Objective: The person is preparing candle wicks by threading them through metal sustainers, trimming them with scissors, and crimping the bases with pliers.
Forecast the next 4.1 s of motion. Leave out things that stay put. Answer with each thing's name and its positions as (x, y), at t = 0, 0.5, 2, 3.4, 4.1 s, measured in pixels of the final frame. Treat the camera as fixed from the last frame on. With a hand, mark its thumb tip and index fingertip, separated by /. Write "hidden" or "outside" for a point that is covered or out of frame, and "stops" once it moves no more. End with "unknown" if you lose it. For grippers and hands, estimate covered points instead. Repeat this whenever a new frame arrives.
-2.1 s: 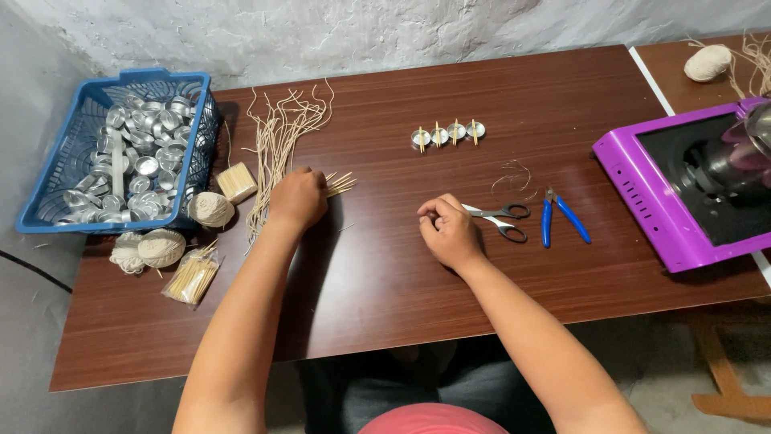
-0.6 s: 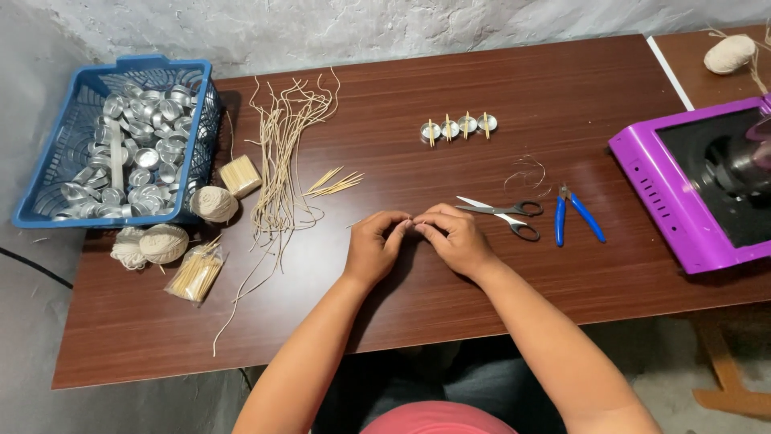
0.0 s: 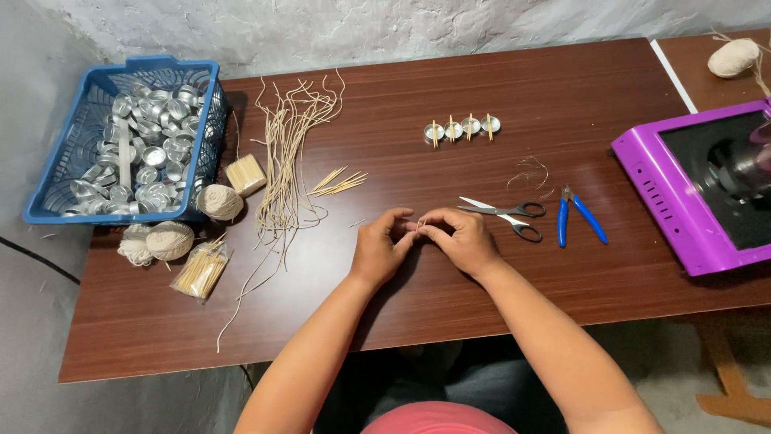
pair of wooden toothpicks with wick: (418, 225) hidden (430, 225) (428, 243) (420, 221)

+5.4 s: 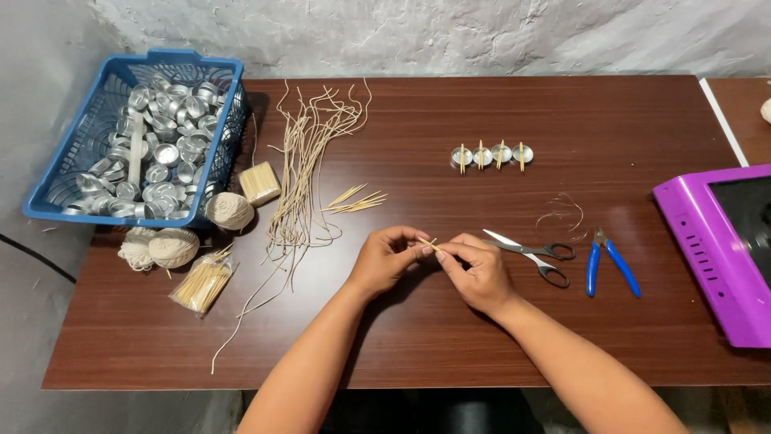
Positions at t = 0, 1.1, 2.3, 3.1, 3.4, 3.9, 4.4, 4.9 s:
left hand: (431, 249)/(428, 236) (435, 254)/(437, 246) (436, 251)/(437, 245) (441, 258)/(440, 253) (443, 262)/(442, 254) (440, 263)/(437, 257) (440, 259)/(437, 255) (438, 254)/(438, 250)
right hand: (439, 250)/(429, 248) (442, 258)/(435, 265) (443, 254)/(438, 266) (439, 259)/(450, 275) (440, 257)/(454, 275) (440, 256)/(451, 280) (442, 258)/(449, 280) (446, 257)/(444, 273)

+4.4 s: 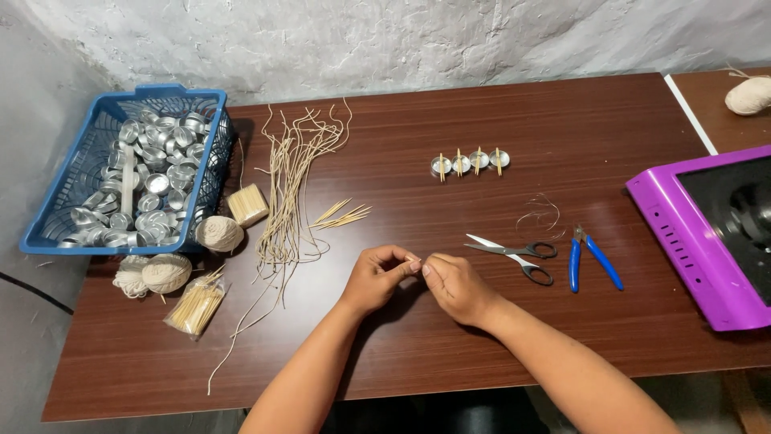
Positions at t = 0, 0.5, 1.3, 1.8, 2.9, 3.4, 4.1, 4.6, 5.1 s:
left hand: (423, 265)/(421, 261) (422, 260)/(422, 256) (422, 261)/(420, 259) (417, 260)/(417, 259) (410, 257)/(412, 261) (410, 253)/(412, 258) (414, 256)/(415, 252) (413, 254)/(413, 247) (168, 179)/(167, 170)
right hand: (425, 264)/(433, 285) (427, 263)/(427, 278) (422, 263)/(421, 275) (415, 268)/(410, 250) (413, 263)/(411, 262) (418, 261)/(415, 263) (424, 264)/(419, 272) (426, 259)/(422, 267) (422, 256)/(416, 262)

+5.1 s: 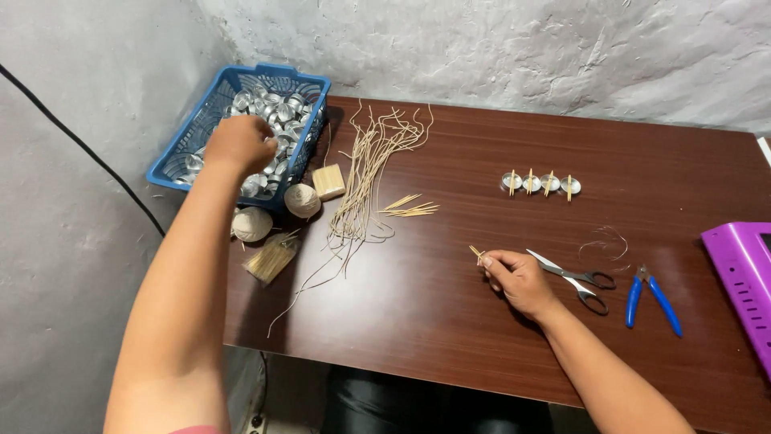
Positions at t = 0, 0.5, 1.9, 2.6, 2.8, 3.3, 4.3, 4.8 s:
pair of wooden toothpicks with wick: (478, 254) (480, 251) (502, 242) (503, 246) (503, 246) (500, 242) (516, 257) (516, 256)
thin curled wire: (606, 246) (606, 246) (606, 246) (597, 247) (603, 235) (546, 264) (533, 284) (531, 285)
left hand: (273, 144)/(273, 137) (390, 164)/(391, 158) (499, 245)/(501, 247) (504, 252)/(506, 254) (504, 251)/(505, 253) (502, 249)/(503, 251) (514, 262)/(515, 266) (511, 260)/(515, 264)
right hand: (485, 259)/(478, 264) (487, 257)/(480, 265) (508, 246)/(500, 259) (605, 231)/(604, 231) (610, 231)/(612, 230) (559, 244)/(544, 238) (522, 246)/(514, 245) (522, 244)/(517, 246)

